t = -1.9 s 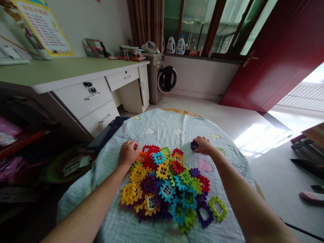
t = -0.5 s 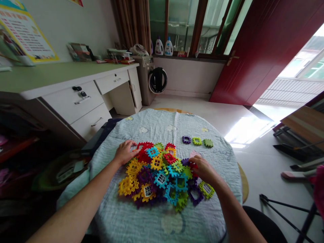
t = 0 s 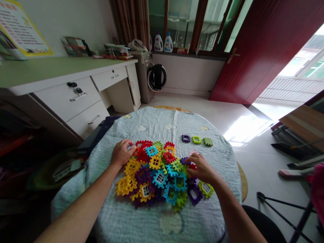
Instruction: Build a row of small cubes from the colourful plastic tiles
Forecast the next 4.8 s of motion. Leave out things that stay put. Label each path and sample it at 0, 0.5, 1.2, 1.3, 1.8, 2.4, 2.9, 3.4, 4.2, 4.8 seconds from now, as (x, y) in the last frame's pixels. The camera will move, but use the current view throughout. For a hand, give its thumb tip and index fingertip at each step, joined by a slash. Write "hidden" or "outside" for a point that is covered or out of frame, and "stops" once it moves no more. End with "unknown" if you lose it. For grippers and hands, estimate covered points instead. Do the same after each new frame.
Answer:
red window tile: (192, 168) (192, 168) (192, 168) (192, 168) (193, 169) hidden hidden (199, 172) stops
solid lime green tile: (186, 171) (193, 167) (200, 168) stops
green tile with small holes: (177, 165) (177, 165) (185, 154) (192, 153) (196, 157) (201, 162) (201, 162) (201, 162) (194, 162) (193, 162)
right hand: (189, 169)/(185, 164) (198, 165)/(196, 165) (189, 156)/(186, 157) (193, 154)/(191, 154) (192, 171)/(192, 165) (189, 168)/(182, 158) (191, 161)/(185, 154) (172, 173)/(166, 171) (200, 160)/(193, 158) (199, 171)/(197, 167)

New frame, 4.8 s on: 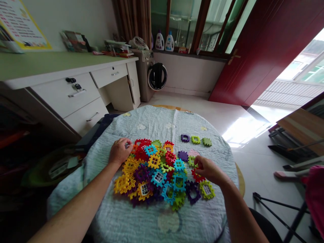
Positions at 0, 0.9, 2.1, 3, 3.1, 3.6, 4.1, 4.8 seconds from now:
red window tile: (198, 175) (194, 162) (191, 163) (191, 163) (191, 163) (192, 163) (192, 163) (186, 145)
right hand: (198, 171)/(196, 167) (171, 164)/(169, 157) (192, 168)/(192, 161) (191, 166)/(192, 159) (191, 166)/(192, 159) (191, 166)/(193, 160) (191, 166)/(194, 162) (185, 148)/(185, 141)

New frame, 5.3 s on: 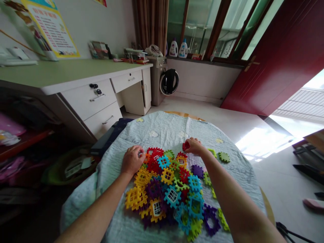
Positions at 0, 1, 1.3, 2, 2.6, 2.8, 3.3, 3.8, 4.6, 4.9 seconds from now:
left hand: (143, 153)/(143, 153) (144, 153)/(143, 153) (144, 153)/(143, 153) (149, 140)/(148, 140) (148, 139)/(146, 133) (147, 138)/(144, 132) (145, 138)/(141, 131) (143, 137)/(138, 131) (138, 136)/(137, 133) (141, 145)/(141, 141)
right hand: (186, 152)/(186, 146) (191, 148)/(190, 139) (200, 156)/(197, 145) (198, 153)/(197, 148) (230, 157)/(229, 154) (231, 157)/(228, 156) (234, 157)/(229, 156) (235, 157)/(233, 156) (240, 158)/(236, 157) (227, 165)/(224, 161)

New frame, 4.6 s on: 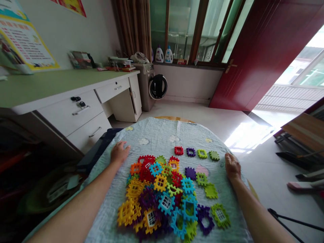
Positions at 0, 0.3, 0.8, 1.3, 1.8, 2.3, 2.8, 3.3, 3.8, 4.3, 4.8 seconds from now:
green tile with white window: (220, 215) (220, 215) (220, 215) (220, 215) (220, 215) (220, 215) (220, 215) (220, 215) (229, 195) (222, 194) (211, 193)
left hand: (128, 146)/(127, 143) (132, 156)/(131, 151) (135, 163)/(136, 160) (136, 163)/(137, 162) stops
right hand: (227, 155)/(225, 154) (216, 164)/(213, 160) (208, 183)/(204, 170) (208, 175)/(204, 175) (205, 178)/(201, 173) (212, 200)/(208, 184) (214, 186)/(212, 186) (219, 202)/(218, 197) (227, 195)/(228, 193) (222, 199)/(223, 189) (216, 201)/(210, 186)

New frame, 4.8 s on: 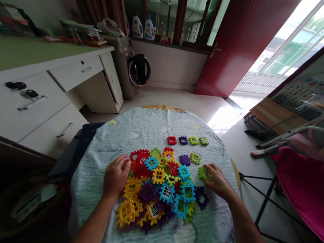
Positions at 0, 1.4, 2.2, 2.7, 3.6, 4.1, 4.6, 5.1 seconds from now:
solid lime green tile: hidden (205, 163) (193, 139) stops
green tile with white window: (204, 173) (206, 165) (193, 140) (192, 141) hidden hidden hidden hidden
right hand: (208, 179)/(202, 167) (207, 169)/(202, 159) (195, 144)/(190, 135) (195, 145)/(189, 137) (206, 144)/(199, 137) (190, 167)/(187, 163) (170, 175)/(167, 172) (181, 177)/(176, 175)

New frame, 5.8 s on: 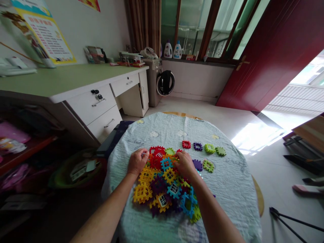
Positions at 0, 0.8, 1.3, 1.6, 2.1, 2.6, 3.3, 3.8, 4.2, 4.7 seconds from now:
green toothed tile: (170, 152) (171, 152) (192, 162) (192, 165) (191, 165) (185, 171) (184, 171) (220, 152) stops
right hand: (177, 162)/(175, 158) (174, 155)/(169, 154) (195, 158)/(193, 157) (196, 164)/(194, 161) (193, 169)/(192, 161) (192, 181)/(179, 167) (190, 180)/(181, 167) (223, 159)/(219, 149) (226, 155)/(218, 146) (224, 156)/(216, 147)

